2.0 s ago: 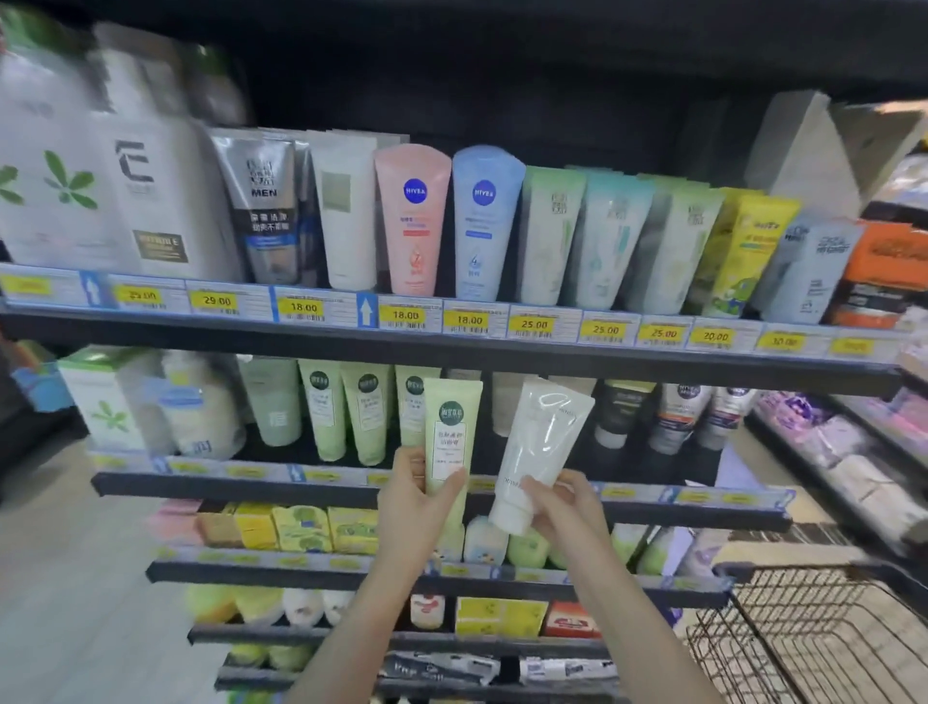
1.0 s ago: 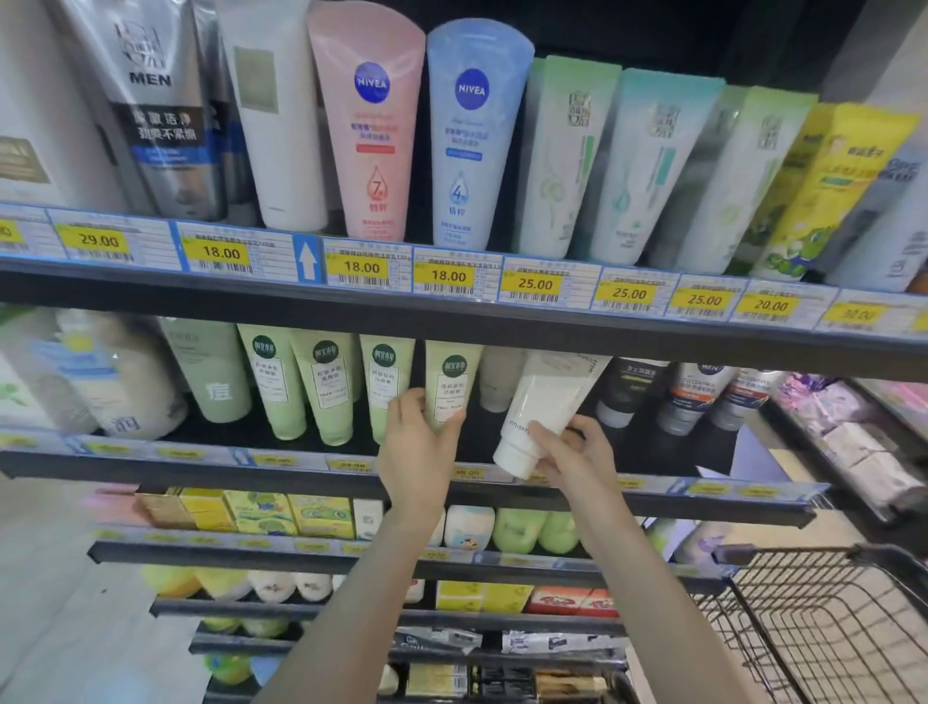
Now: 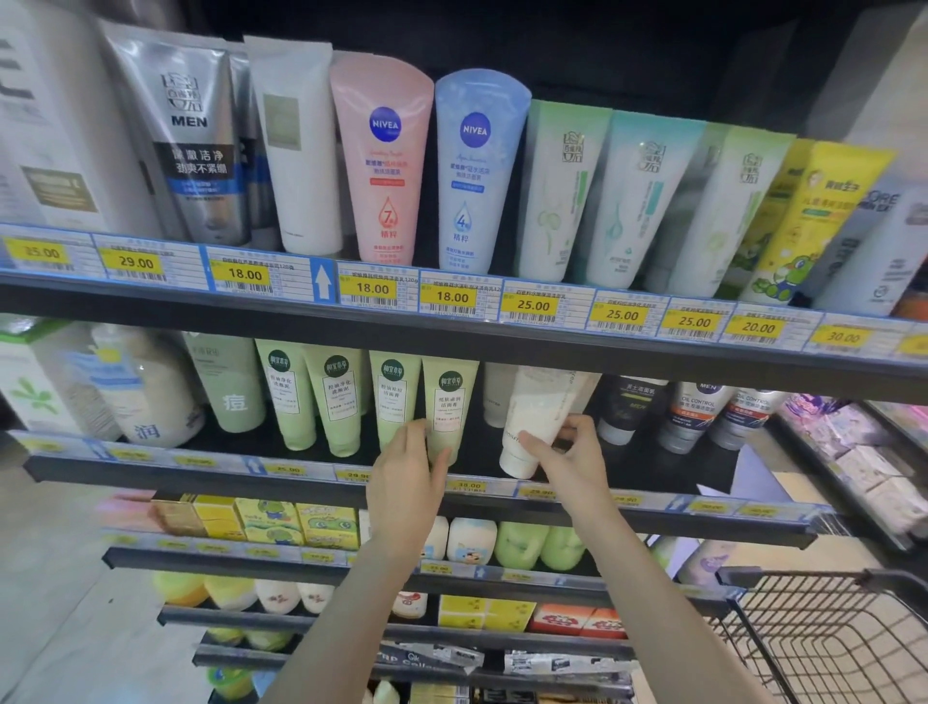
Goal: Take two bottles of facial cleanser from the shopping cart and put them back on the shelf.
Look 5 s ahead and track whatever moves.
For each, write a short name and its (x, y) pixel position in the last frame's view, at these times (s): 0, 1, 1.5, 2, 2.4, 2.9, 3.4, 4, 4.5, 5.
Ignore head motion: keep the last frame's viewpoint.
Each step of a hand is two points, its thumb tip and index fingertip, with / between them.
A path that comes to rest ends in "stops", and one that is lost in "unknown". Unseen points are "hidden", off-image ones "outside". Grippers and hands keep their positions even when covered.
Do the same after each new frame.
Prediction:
white cleanser tube: (535, 418) (510, 413) stops
left hand: (445, 451)/(428, 432) (444, 514)/(441, 480) (475, 465)/(481, 441) (698, 514)/(688, 492) outside outside outside outside outside outside
right hand: (522, 431)/(551, 414) (499, 443)/(527, 422) (571, 473)/(588, 442) (809, 576)/(831, 540) outside outside outside outside outside outside

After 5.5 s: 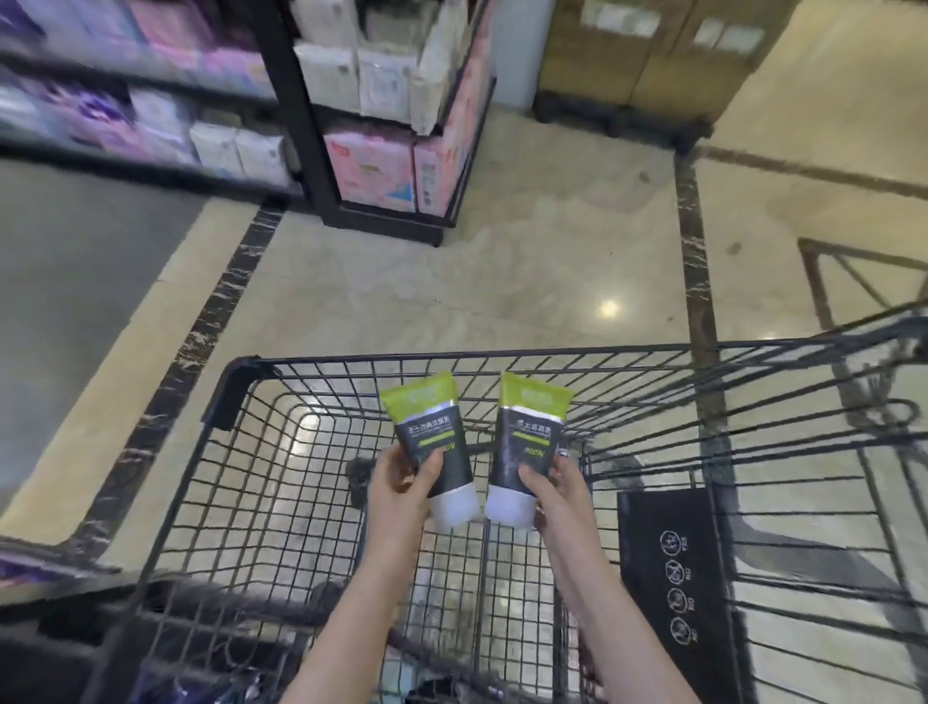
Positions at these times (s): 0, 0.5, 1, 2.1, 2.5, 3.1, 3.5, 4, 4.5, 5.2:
black and lime men's cleanser tube: (434, 449) (401, 538) hidden hidden hidden hidden hidden hidden hidden hidden
black and lime men's cleanser tube: (523, 449) (594, 472) hidden hidden hidden hidden hidden hidden hidden hidden
left hand: (442, 452)/(422, 438) (412, 544)/(378, 521) unknown
right hand: (517, 468)/(522, 452) (577, 501)/(593, 462) unknown

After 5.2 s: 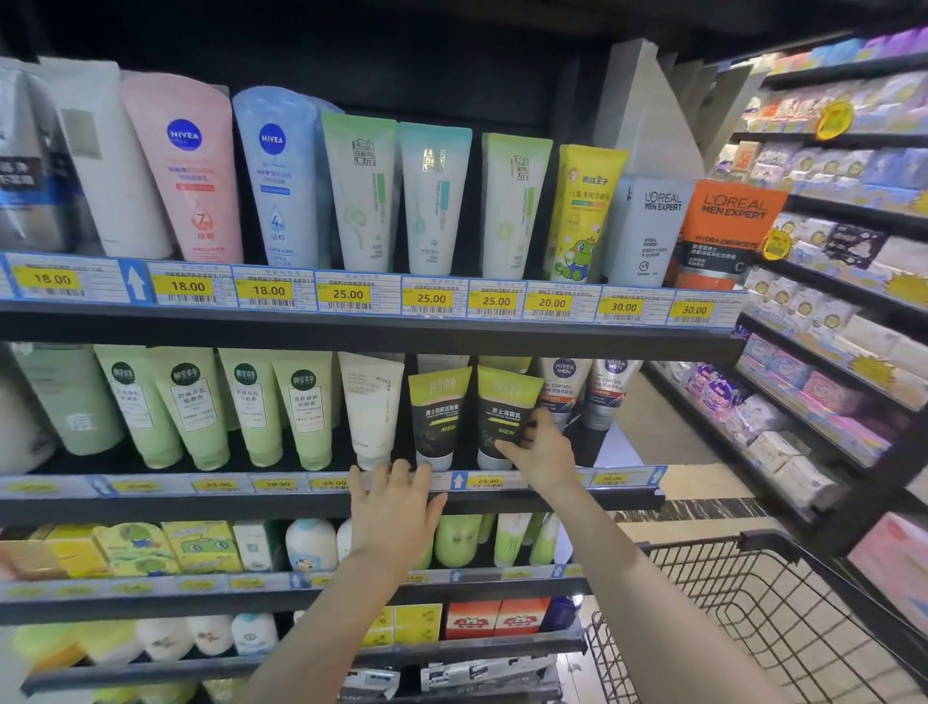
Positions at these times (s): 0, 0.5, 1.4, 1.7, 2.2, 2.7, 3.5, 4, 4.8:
left hand: (443, 483)/(424, 451) (465, 468)/(458, 447) (872, 616)/(872, 578) outside outside outside outside outside outside
right hand: (498, 443)/(519, 420) (552, 451)/(568, 430) outside outside outside outside outside outside outside

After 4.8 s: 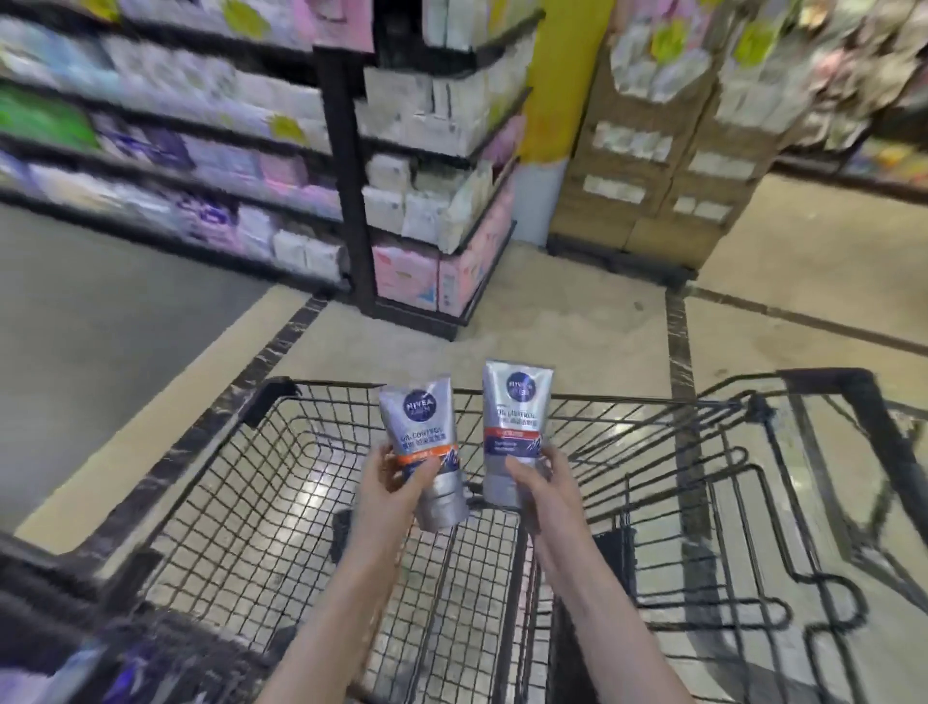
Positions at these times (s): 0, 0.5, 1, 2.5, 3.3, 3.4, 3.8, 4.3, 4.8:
silver Nivea Men tube with orange stripe: (426, 451) (43, 588) hidden outside outside outside outside outside outside
silver Nivea Men tube with red stripe: (513, 433) (280, 431) outside outside outside outside outside outside outside
left hand: (438, 461)/(419, 438) (99, 580)/outside unknown
right hand: (498, 460)/(523, 433) (246, 526)/(298, 447) outside outside outside outside outside outside outside

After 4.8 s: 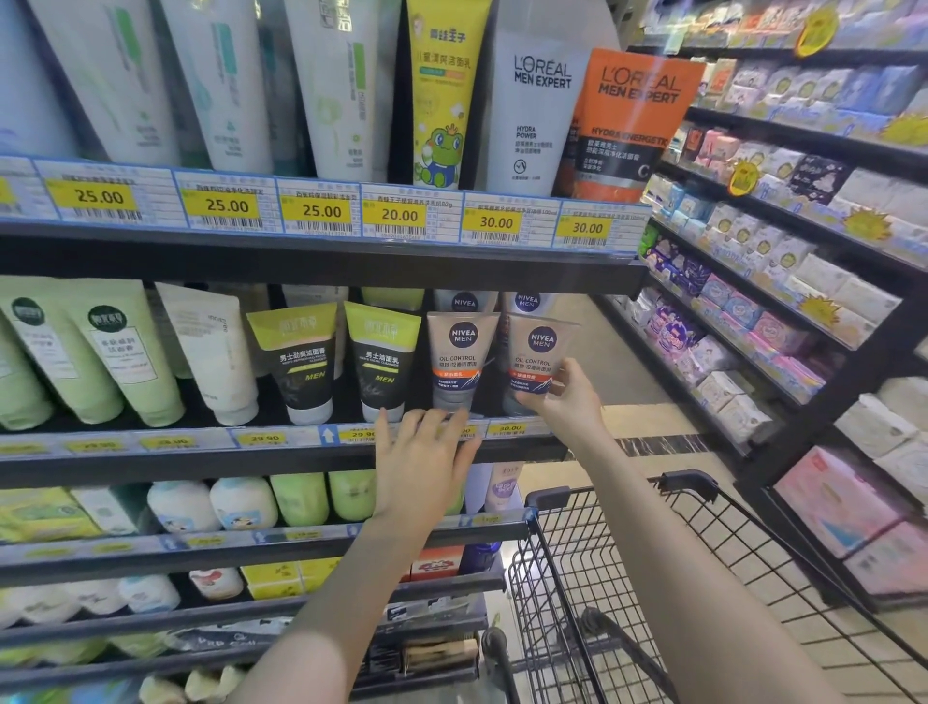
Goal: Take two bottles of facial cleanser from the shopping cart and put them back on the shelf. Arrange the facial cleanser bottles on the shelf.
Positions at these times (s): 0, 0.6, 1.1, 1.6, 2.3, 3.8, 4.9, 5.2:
left hand: (468, 435)/(455, 424) (468, 449)/(453, 432) (453, 410)/(440, 376) (471, 301)/(463, 271) (506, 108)/(498, 46) (560, 153)/(493, 44) (453, 145)/(392, 64) (359, 145)/(294, 54)
right hand: (515, 388)/(542, 362) (513, 386)/(538, 358) (544, 383)/(567, 358) (576, 327)/(583, 304) (627, 167)/(661, 115) (591, 169)/(701, 91) (560, 127)/(637, 51) (431, 115)/(479, 43)

